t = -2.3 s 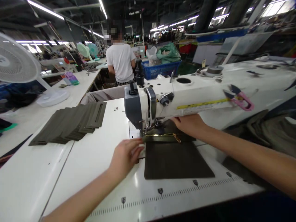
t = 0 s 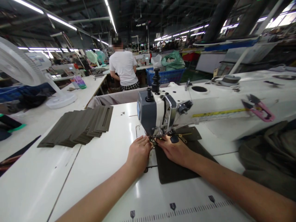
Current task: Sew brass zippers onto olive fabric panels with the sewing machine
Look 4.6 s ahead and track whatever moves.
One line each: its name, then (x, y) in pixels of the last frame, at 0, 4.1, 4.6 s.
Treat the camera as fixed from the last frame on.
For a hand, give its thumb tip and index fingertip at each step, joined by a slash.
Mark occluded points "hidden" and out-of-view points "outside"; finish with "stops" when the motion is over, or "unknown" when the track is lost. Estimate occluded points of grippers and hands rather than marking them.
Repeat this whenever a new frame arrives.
olive fabric panel with brass zipper: (179, 155) (198, 209) (187, 215)
left hand: (153, 144)/(154, 147) (137, 211)/(149, 196) (193, 179)/(198, 178)
right hand: (161, 144)/(155, 143) outside (221, 216)/(230, 220)

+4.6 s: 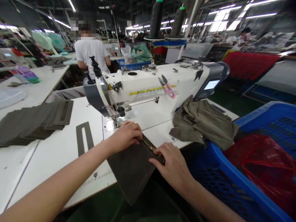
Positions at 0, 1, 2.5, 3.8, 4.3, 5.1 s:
olive fabric panel with brass zipper: (133, 163) (136, 146) (141, 144) (136, 144) (138, 150) (139, 146)
slotted olive fabric strip: (85, 139) (85, 139) (85, 139) (85, 167) (93, 169) (118, 150)
left hand: (140, 142)/(142, 140) (116, 153)/(124, 151) (132, 167)/(122, 133) (89, 194)/(95, 163) (89, 153)/(99, 145) (115, 144)/(119, 140)
right hand: (153, 157)/(156, 157) (135, 168)/(133, 172) (135, 132)/(135, 120) (127, 139)/(120, 131) (126, 144)/(120, 134) (125, 140)/(118, 132)

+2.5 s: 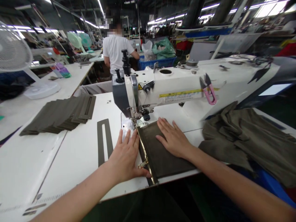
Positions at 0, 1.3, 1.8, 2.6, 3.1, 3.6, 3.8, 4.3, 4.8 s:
olive fabric panel with brass zipper: (162, 151) (156, 150) (158, 157) (160, 154) (160, 150) (160, 150) (160, 151) (161, 153) (160, 150)
slotted olive fabric strip: (105, 143) (106, 171) (114, 176) (140, 158) (149, 147) (150, 146) (150, 148) (142, 156) (138, 153)
left hand: (152, 177)/(141, 136) (106, 195)/(114, 165) (109, 152)/(118, 146) (134, 147)/(138, 142) (133, 146)/(136, 142) (133, 146)/(140, 138) (135, 146)/(138, 139) (134, 146)/(140, 141) (134, 143)/(139, 137)
right hand: (155, 136)/(155, 122) (146, 143)/(138, 133) (145, 148)/(139, 136) (144, 144)/(137, 133) (141, 142)/(137, 128) (140, 143)/(136, 129) (141, 143)/(136, 129) (146, 148)/(136, 136) (145, 145)/(135, 134)

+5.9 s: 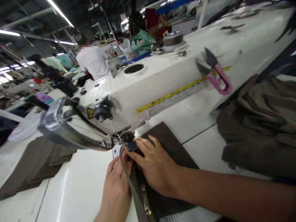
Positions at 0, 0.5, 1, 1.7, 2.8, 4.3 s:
slotted olive fabric strip: (135, 188) (124, 176) (146, 188) (145, 185) (136, 179) (149, 188)
right hand: (137, 163)/(126, 149) (137, 165)/(128, 146) (139, 166)/(131, 152) (146, 164)/(131, 154) unknown

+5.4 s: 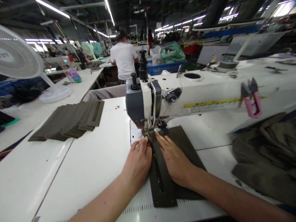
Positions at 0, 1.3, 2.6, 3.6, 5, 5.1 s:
olive fabric panel with brass zipper: (178, 162) (173, 154) (178, 149) (170, 136) stops
slotted olive fabric strip: (159, 168) (155, 158) (155, 150) (151, 138) stops
left hand: (149, 151)/(152, 147) (146, 144)/(150, 143) (148, 158)/(153, 153) (141, 146)/(148, 141) (152, 155)/(154, 154) (152, 155)/(154, 155)
right hand: (157, 153)/(149, 140) (157, 148)/(149, 137) (162, 182)/(155, 179) (155, 149)/(151, 150) (156, 135)/(156, 137) (156, 135)/(156, 136)

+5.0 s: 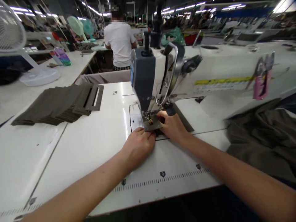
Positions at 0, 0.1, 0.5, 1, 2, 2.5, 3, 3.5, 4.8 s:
olive fabric panel with brass zipper: (170, 121) (171, 122) (172, 123) (171, 121) (172, 116) (166, 113) (165, 115) (161, 115) (177, 141)
slotted olive fabric strip: (152, 122) (152, 122) (152, 123) (153, 125) (153, 122) (150, 119) (150, 120) (153, 117) (175, 131)
left hand: (153, 137)/(155, 137) (153, 137)/(155, 137) (152, 138)/(154, 138) (153, 144)/(154, 143) (150, 131)/(152, 130) (146, 123)/(146, 124) (145, 122)/(145, 126) (146, 127)/(148, 126) (163, 159)/(163, 158)

